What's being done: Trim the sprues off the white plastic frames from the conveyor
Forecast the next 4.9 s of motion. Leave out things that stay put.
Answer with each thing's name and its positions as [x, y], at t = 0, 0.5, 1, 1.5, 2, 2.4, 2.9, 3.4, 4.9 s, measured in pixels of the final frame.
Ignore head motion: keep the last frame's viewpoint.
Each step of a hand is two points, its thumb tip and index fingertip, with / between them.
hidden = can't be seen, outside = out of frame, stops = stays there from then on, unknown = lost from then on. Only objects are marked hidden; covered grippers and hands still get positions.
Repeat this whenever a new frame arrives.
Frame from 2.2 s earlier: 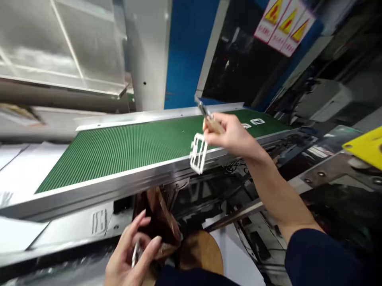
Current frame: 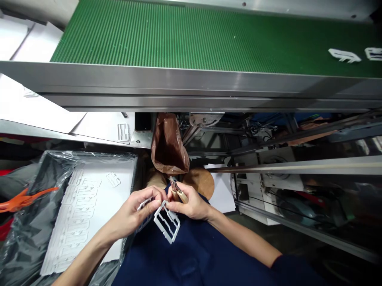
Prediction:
wooden-handled cutters: [178, 191] [186, 200] [187, 196] [187, 197] [200, 175] [198, 181] [195, 183] [196, 164] [192, 165]
white plastic frame: [167, 222] [168, 221] [170, 219] [172, 219] [175, 212] [165, 200] [165, 200] [163, 189] [184, 171]
white plastic frame: [144, 213] [150, 200] [151, 204] [152, 208] [154, 212] [155, 207] [157, 206] [157, 198] [155, 184]
left hand: [162, 200]/[160, 209] [166, 195]/[162, 205] [169, 193]/[162, 203] [173, 193]/[166, 203] [173, 199]/[176, 192] [166, 182]/[175, 179] [165, 182]/[176, 181] [160, 171]/[170, 167] [156, 161]/[164, 162]
right hand: [168, 211]/[172, 199] [199, 203]/[195, 196] [201, 198]/[193, 188] [200, 195]/[201, 191] [207, 179]/[213, 182] [204, 186]/[202, 182] [201, 187]/[196, 182] [192, 170]/[197, 174] [189, 164]/[182, 172]

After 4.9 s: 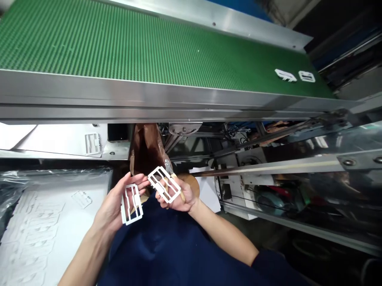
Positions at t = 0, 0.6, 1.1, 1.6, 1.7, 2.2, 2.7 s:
wooden-handled cutters: [174, 176] [167, 180] [135, 190] [108, 172] [105, 171] [90, 166] [31, 152]
white plastic frame: [164, 184] [154, 187] [125, 189] [34, 152] outside outside outside
white plastic frame: [132, 203] [129, 203] [123, 192] [33, 154] outside outside outside
left hand: [133, 177]/[143, 176] [129, 173]/[140, 175] [114, 170]/[129, 170] [26, 148]/[34, 146] outside outside [79, 205]/[75, 210]
right hand: [170, 175]/[162, 186] [162, 181]/[154, 186] [123, 200]/[129, 189] [96, 179]/[103, 167] unknown

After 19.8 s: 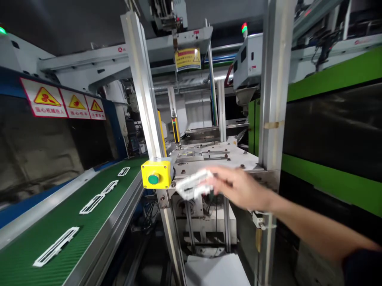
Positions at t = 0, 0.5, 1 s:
white plastic frame: [195, 184] [183, 151] [187, 154]
right hand: [208, 183]/[197, 181] [192, 155]/[190, 154] [187, 152]/[183, 151]

